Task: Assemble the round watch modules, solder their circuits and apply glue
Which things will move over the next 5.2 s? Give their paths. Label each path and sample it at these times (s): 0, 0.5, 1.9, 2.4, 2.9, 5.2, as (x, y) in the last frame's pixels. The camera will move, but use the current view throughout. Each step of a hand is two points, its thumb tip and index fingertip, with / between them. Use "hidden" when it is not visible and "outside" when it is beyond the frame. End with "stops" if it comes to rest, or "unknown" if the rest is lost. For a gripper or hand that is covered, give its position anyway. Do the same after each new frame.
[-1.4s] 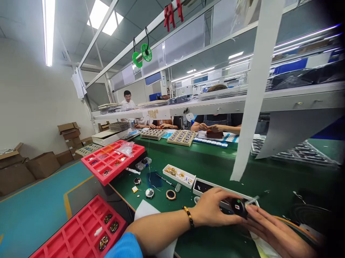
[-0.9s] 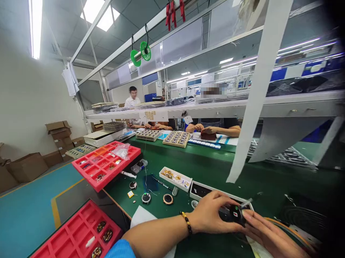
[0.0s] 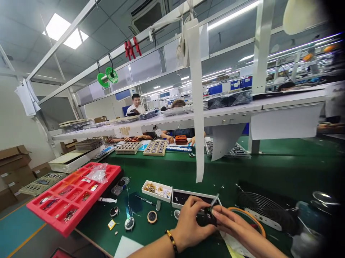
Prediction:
round black smartwatch module: (210, 216) (208, 215) (197, 206) (197, 204) (197, 206) (212, 219)
left hand: (215, 231)/(212, 208) (214, 230)/(211, 209) (208, 215)/(201, 200) (207, 214)/(199, 200) (208, 214)/(199, 199) (218, 230)/(211, 212)

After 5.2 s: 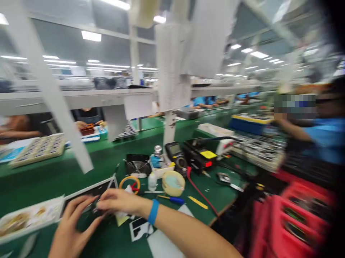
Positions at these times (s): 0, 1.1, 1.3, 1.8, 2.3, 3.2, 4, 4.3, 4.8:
round black smartwatch module: (95, 209) (92, 206) (91, 205) (92, 205) (91, 205) (89, 206) (89, 210) (87, 207) (94, 204)
left hand: (100, 216)/(96, 201) (94, 213)/(93, 199) (95, 212)/(93, 199) (95, 212)/(93, 197) (94, 211)/(91, 196) (93, 212)/(88, 198) (93, 214)/(90, 199) (90, 211)/(88, 197) (97, 210)/(95, 197)
right hand: (96, 211)/(99, 205) (91, 208)/(94, 202) (92, 209)/(96, 201) (94, 209)/(96, 199) (91, 212)/(93, 201) (90, 213)/(91, 201) (90, 214)/(92, 202) (88, 212)/(88, 204) (96, 201)/(95, 200)

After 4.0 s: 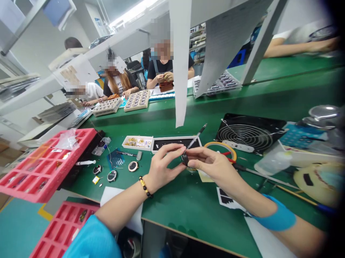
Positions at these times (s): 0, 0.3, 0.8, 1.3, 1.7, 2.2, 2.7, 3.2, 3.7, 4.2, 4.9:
round black smartwatch module: (184, 158) (182, 155) (185, 154) (183, 155) (181, 159) (182, 160) (181, 159) (183, 159) (181, 158) (182, 165) (181, 165)
left hand: (187, 163)/(188, 149) (183, 159)/(185, 147) (190, 162)/(186, 149) (184, 158)/(177, 163) (184, 163)/(180, 167) (185, 162)/(176, 171) (182, 162)/(175, 172) (188, 164)/(184, 166) (188, 161)/(184, 166) (186, 166)/(188, 166) (184, 166)/(185, 169)
right hand: (186, 162)/(183, 152) (184, 160)/(180, 152) (189, 153)/(186, 152) (189, 155)/(184, 154) (186, 158)/(181, 158) (187, 158)/(182, 158) (185, 158)/(178, 157) (187, 157)/(185, 155) (189, 155)/(180, 153) (183, 164)/(180, 163) (180, 164)/(178, 163)

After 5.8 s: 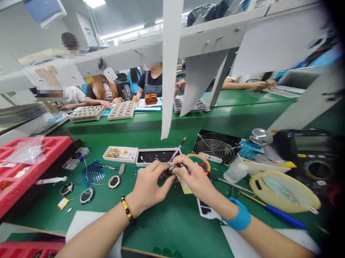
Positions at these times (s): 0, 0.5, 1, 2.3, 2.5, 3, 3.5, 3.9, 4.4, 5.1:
round black smartwatch module: (169, 171) (170, 173) (171, 171) (172, 179) (171, 178) (154, 164) (155, 167) (167, 171) stops
left hand: (172, 176)/(171, 172) (168, 175)/(170, 174) (166, 174)/(170, 171) (175, 176)/(173, 181) (175, 175)/(175, 184) (158, 161)/(148, 174) (162, 161)/(151, 174) (171, 173)/(171, 174) (172, 176)/(167, 181) (173, 176)/(171, 177)
right hand: (171, 167)/(171, 167) (171, 172)/(170, 172) (174, 171)/(172, 167) (168, 165)/(182, 185) (168, 165)/(181, 185) (177, 153)/(172, 173) (174, 155)/(170, 174) (172, 161)/(160, 171) (171, 164)/(159, 173) (171, 164)/(161, 172)

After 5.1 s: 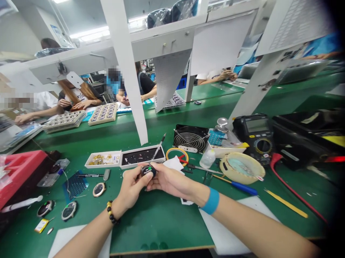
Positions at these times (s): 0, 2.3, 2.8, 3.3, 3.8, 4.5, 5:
round black smartwatch module: (148, 171) (157, 187) (151, 182) (146, 174) (142, 178) (145, 174) (148, 175)
left hand: (151, 173)/(152, 175) (163, 190)/(160, 190) (155, 186)/(154, 189) (147, 174)/(138, 178) (142, 173)/(136, 182) (145, 171)/(137, 183) (152, 178)/(142, 184)
right hand: (149, 162)/(141, 172) (159, 214)/(148, 185) (153, 199)/(142, 174) (150, 186)/(141, 164) (147, 179)/(144, 171) (149, 173)/(148, 173) (151, 177)/(147, 161)

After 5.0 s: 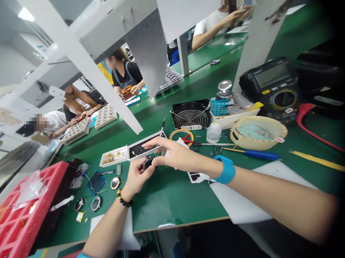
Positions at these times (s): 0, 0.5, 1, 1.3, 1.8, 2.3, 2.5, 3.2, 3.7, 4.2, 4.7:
round black smartwatch module: (148, 164) (155, 171) (152, 172) (150, 168) (150, 176) (150, 176) (151, 171) (147, 155) (152, 161) (151, 160) (148, 160)
left hand: (154, 166)/(146, 173) (156, 174)/(151, 179) (151, 175)/(150, 180) (150, 173)/(151, 179) (147, 177)/(150, 176) (147, 177)/(151, 175) (150, 173)/(150, 177) (151, 160)/(147, 146) (155, 165)/(150, 152) (154, 165)/(145, 154) (156, 166)/(142, 153)
right hand: (149, 165)/(143, 151) (156, 170)/(154, 171) (151, 172)/(150, 172) (150, 172)/(149, 173) (145, 182)/(149, 173) (146, 182)/(152, 174) (147, 177)/(151, 169) (147, 154)/(149, 150) (151, 172)/(151, 153) (155, 169)/(149, 149) (154, 162)/(146, 152)

